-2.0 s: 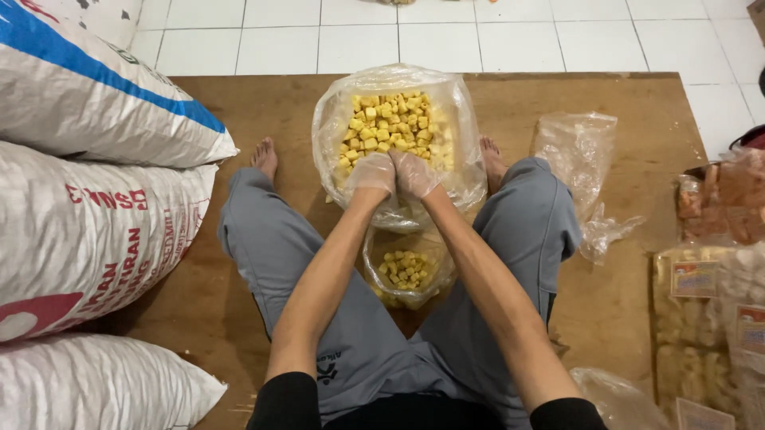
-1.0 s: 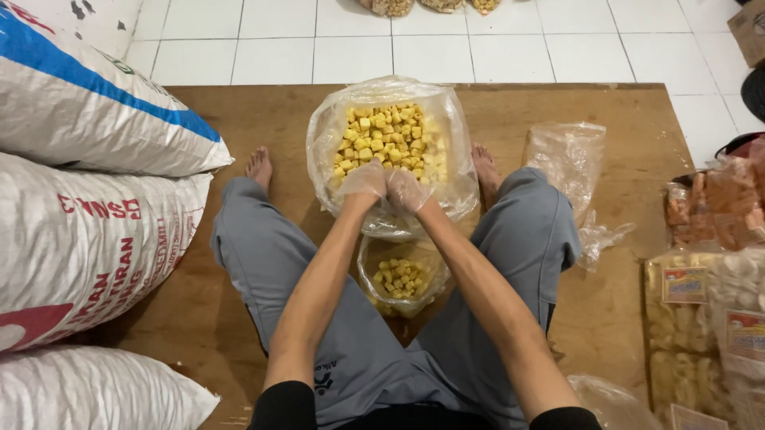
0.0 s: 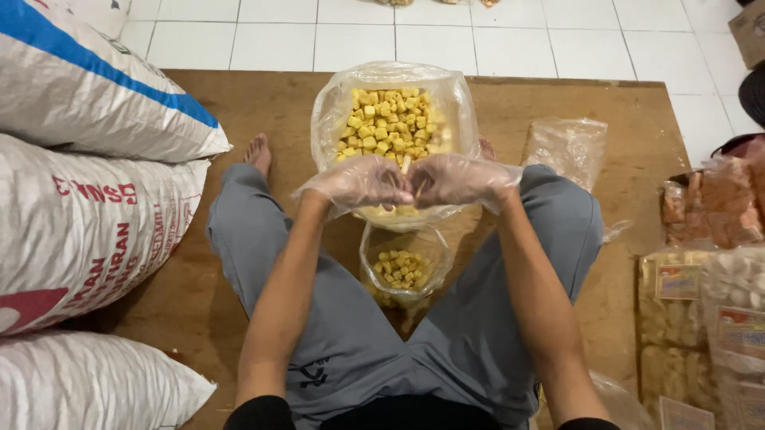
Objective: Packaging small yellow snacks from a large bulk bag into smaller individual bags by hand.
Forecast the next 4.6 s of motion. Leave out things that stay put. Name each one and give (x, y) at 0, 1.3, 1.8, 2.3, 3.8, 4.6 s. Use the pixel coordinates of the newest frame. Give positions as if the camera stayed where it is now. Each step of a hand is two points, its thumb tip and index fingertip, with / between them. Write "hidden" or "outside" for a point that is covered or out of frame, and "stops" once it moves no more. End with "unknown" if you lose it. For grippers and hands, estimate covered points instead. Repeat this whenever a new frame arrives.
handful of yellow snack cubes: hidden (399, 153) (407, 193) hidden hidden hidden
left hand: (413, 199)/(405, 192) (399, 168)/(396, 158) (415, 218)/(403, 205) (379, 186)/(376, 177) (391, 159)/(386, 152) (390, 173)/(382, 161)
right hand: (413, 199)/(406, 190) (397, 176)/(403, 158) (412, 220)/(415, 197) (404, 202)/(402, 188) (377, 172)/(380, 160) (411, 194)/(411, 181)

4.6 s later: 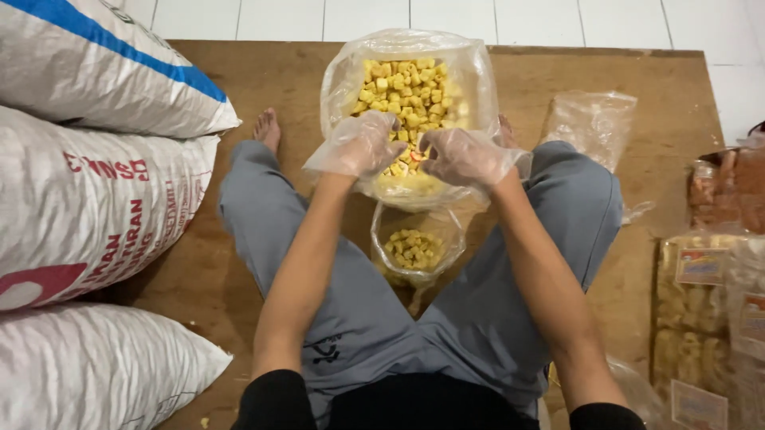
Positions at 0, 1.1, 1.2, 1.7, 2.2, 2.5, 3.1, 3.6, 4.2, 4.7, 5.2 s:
handful of yellow snack cubes: hidden hidden hidden hidden hidden hidden (408, 117) (413, 145) hidden hidden hidden
left hand: (403, 148)/(395, 136) (395, 128)/(395, 129) (397, 132)/(396, 128) (422, 187)/(427, 182) (399, 149)/(390, 145) (399, 134)/(393, 130) (404, 127)/(402, 112) (420, 162)/(416, 153) (408, 142)/(400, 134) (405, 140)/(402, 141) (398, 135)/(399, 143)
right hand: (425, 171)/(425, 157) (397, 146)/(397, 133) (397, 142)/(398, 132) (435, 210)/(432, 195) (417, 153)/(414, 130) (399, 149)/(399, 128) (397, 133)/(400, 118) (416, 162)/(410, 151) (415, 147)/(416, 128) (396, 140)/(399, 128) (399, 136)/(404, 134)

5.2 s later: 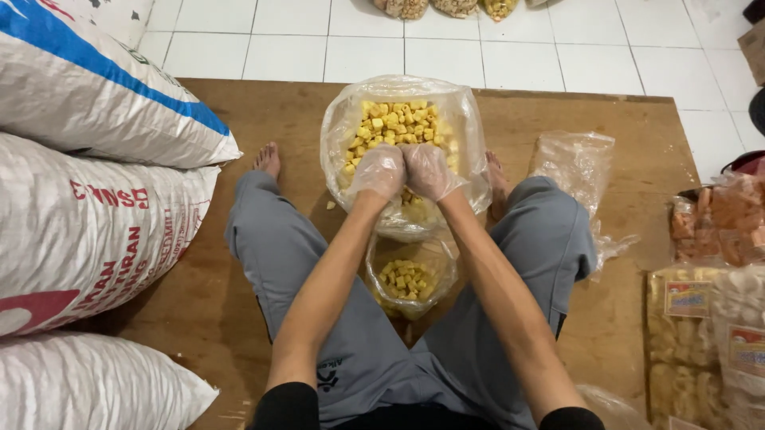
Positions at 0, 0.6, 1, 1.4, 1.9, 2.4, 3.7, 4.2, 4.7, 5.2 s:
left hand: (395, 167)/(396, 174) (420, 217)/(412, 220) (406, 224)/(398, 225) (397, 180)/(393, 183) (408, 183)/(406, 187) (408, 171)/(404, 169) (404, 203)/(404, 194) (407, 180)/(404, 185) (404, 182)/(401, 180) (420, 194)/(411, 192)
right hand: (396, 168)/(401, 166) (416, 225)/(421, 223) (415, 237)/(420, 234) (412, 192)/(419, 185) (395, 181)/(399, 168) (397, 174)/(397, 154) (425, 199)/(420, 187) (410, 178)/(409, 180) (407, 182)/(402, 170) (407, 197)/(402, 185)

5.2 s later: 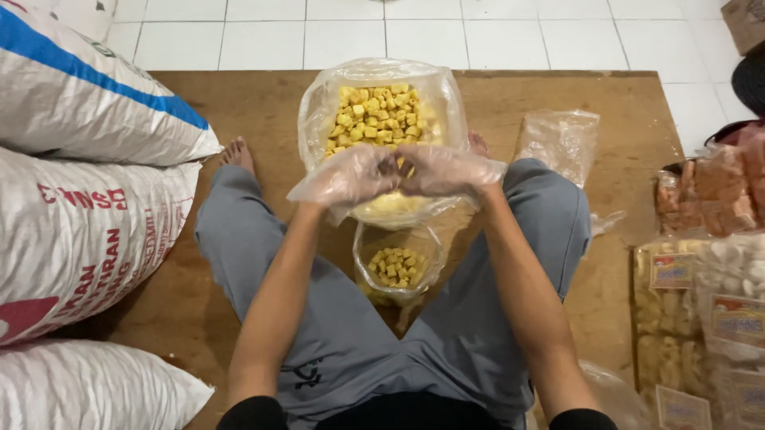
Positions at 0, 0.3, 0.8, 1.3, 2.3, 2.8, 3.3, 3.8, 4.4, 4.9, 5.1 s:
handful of yellow snack cubes: (400, 166) (395, 185) hidden hidden hidden hidden hidden hidden hidden hidden hidden
left hand: (407, 182)/(397, 179) (400, 197)/(401, 194) (399, 185)/(392, 181) (406, 178)/(405, 178) (394, 206)/(388, 197) (375, 189)/(379, 175) (395, 185)/(393, 184) (386, 172)/(384, 170) (384, 176)/(379, 170) (393, 167)/(386, 163) (383, 164)/(381, 163)
right hand: (394, 185)/(388, 173) (405, 204)/(393, 186) (412, 171)/(413, 167) (409, 158)/(407, 161) (395, 208)/(399, 194) (409, 188)/(406, 171) (398, 172)/(399, 175) (396, 164)/(386, 146) (413, 187)/(411, 178) (396, 169)/(388, 153) (388, 168)/(392, 162)

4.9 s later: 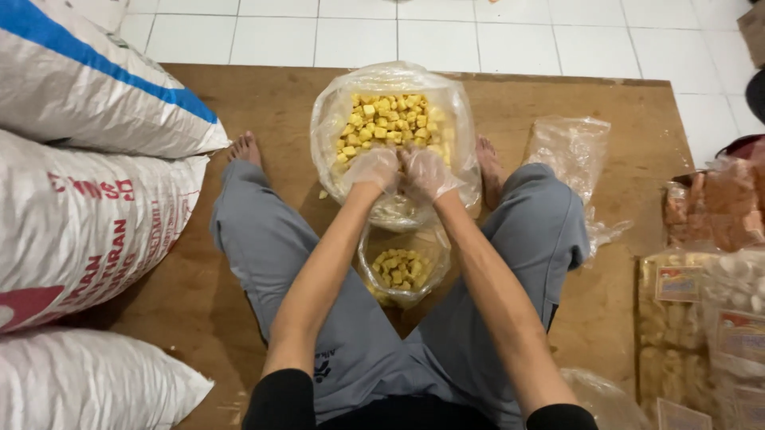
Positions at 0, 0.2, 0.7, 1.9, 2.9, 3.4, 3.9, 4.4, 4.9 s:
left hand: (397, 164)/(390, 160) (388, 161)/(385, 160) (392, 150)/(385, 155) (391, 175)/(385, 171) (385, 160)/(386, 165) (405, 173)/(396, 170) (392, 165)/(384, 169) (387, 151)/(387, 150) (408, 185)/(407, 177)
right hand: (401, 166)/(393, 150) (392, 166)/(397, 159) (392, 154)/(399, 146) (401, 171)/(396, 163) (395, 163)/(396, 161) (408, 189)/(409, 177) (383, 180)/(388, 169) (384, 166)/(385, 156) (406, 189)/(401, 183)

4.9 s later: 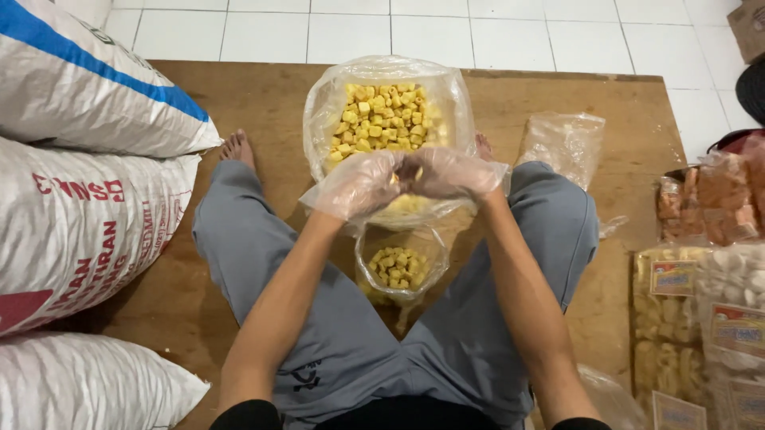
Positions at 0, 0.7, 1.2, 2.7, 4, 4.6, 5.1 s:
left hand: (407, 188)/(406, 180) (380, 154)/(370, 145) (372, 156)/(369, 156) (389, 190)/(380, 183) (403, 179)/(393, 170) (378, 181)/(371, 162) (395, 173)/(391, 174)
right hand: (405, 192)/(400, 186) (386, 167)/(391, 136) (388, 170)/(395, 143) (403, 187)/(404, 172) (396, 174)/(393, 164) (404, 186)/(401, 175) (388, 174)/(393, 168)

